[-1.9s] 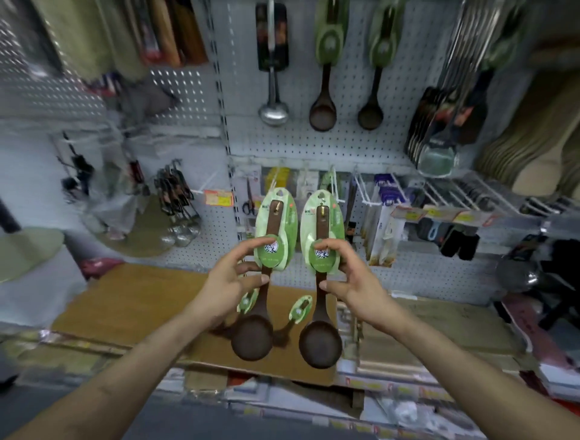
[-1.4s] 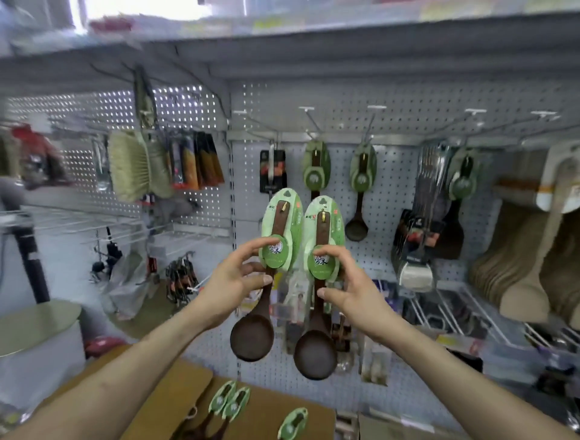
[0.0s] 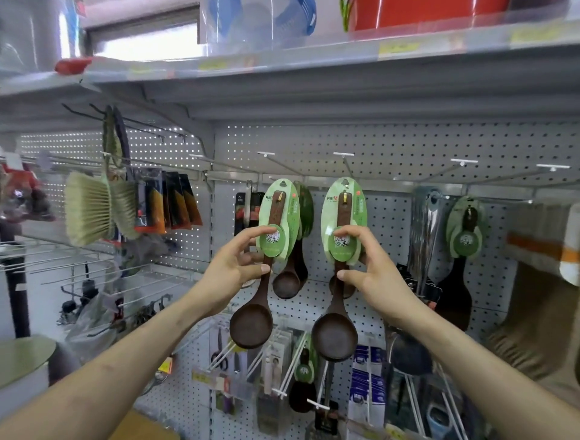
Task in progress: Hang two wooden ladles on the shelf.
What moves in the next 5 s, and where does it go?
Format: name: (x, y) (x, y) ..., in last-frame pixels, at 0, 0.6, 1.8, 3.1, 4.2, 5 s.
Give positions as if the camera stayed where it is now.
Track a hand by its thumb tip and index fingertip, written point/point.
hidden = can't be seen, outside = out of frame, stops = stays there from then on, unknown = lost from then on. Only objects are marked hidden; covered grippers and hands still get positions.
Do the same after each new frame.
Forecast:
wooden ladle with green card: (266, 263) (268, 261) (261, 263) (251, 256) (278, 241) (269, 281)
wooden ladle with green card: (341, 268) (339, 261) (349, 250) (356, 250) stops
left hand: (267, 271)/(272, 230) (269, 269)/(273, 230) (264, 271)/(267, 233) (258, 266)/(259, 225) (276, 264)/(283, 229) (204, 425)/(212, 389)
right hand: (342, 275)/(336, 236) (341, 267)/(333, 234) (355, 262)/(347, 235) (265, 225)/(263, 201) (304, 240)/(300, 214) (243, 436)/(249, 413)

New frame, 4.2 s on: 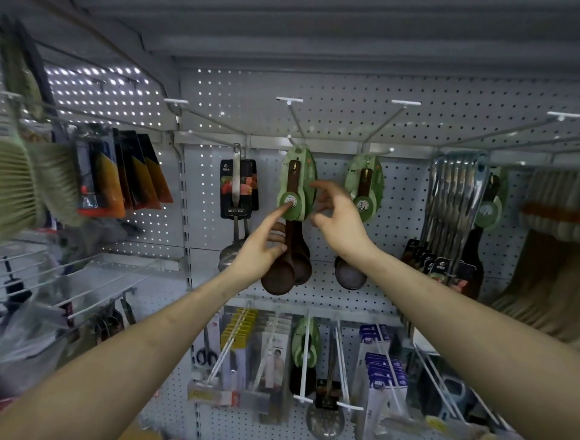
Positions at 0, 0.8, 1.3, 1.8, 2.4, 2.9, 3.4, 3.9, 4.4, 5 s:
left hand: (281, 248)/(290, 206) outside/(229, 420) outside outside outside outside outside outside outside outside/(90, 406)
right hand: (318, 218)/(312, 187) outside/(279, 438) outside outside outside outside outside outside outside outside/(171, 395)

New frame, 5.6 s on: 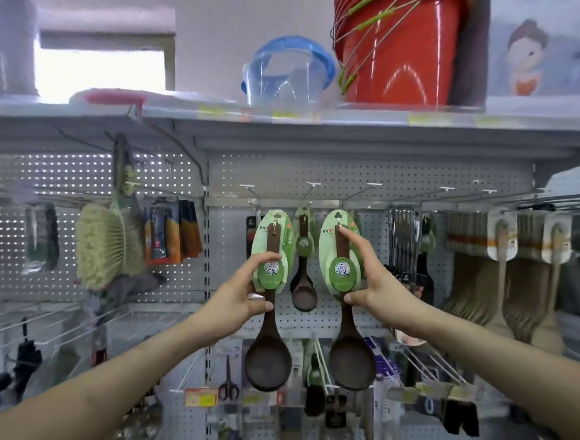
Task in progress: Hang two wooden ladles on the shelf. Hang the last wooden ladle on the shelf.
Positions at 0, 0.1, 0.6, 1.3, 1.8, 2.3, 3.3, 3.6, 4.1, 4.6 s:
wooden ladle with green card: (270, 298) (279, 290) (306, 273) (310, 268) (306, 268) (305, 266) (303, 259) stops
wooden ladle with green card: (346, 300) (347, 288) (367, 278) (376, 277) (376, 276) (370, 271) (350, 259) stops
left hand: (270, 306)/(278, 255) (280, 296)/(288, 244) (309, 280)/(312, 223) (313, 273)/(317, 220) (309, 274)/(313, 222) (309, 271)/(312, 222) (307, 266)/(307, 226) (302, 266)/(302, 228) (266, 322)/(271, 283) (171, 435)/(173, 388)
right hand: (347, 299)/(338, 228) (349, 287)/(341, 219) (367, 279)/(366, 216) (374, 277)/(375, 219) (374, 279)/(372, 221) (370, 272)/(367, 218) (357, 264)/(358, 223) (360, 269)/(362, 229) (319, 320)/(316, 284) outside/(218, 398)

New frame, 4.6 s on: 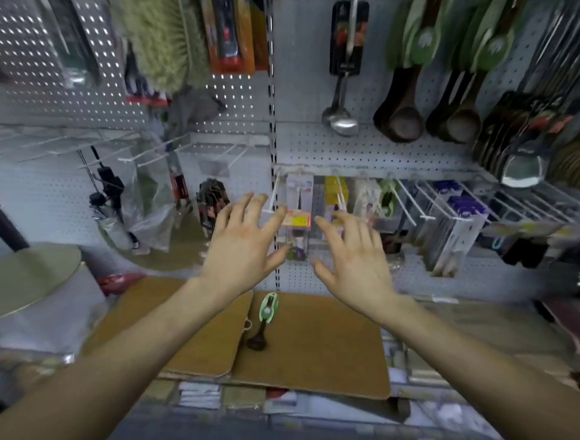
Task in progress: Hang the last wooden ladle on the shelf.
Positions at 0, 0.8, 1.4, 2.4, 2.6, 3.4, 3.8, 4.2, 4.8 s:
wooden ladle with green card: (264, 323) (264, 323) (264, 323) (263, 324) (267, 326) (355, 333) (476, 304) (523, 192) (549, 87)
left hand: (285, 244)/(277, 208) (254, 344)/(247, 325) (259, 345)/(263, 336) (268, 357)/(264, 337) (266, 354)/(267, 334) (337, 368)/(357, 336) (458, 343)/(488, 304) (506, 240)/(555, 178) (530, 139)/outside
right hand: (315, 258)/(323, 219) (281, 345)/(284, 312) (266, 329)/(271, 309) (265, 320)/(262, 298) (269, 322)/(266, 298) (360, 327)/(372, 290) (494, 296)/(514, 249) (550, 173)/outside (575, 61)/outside

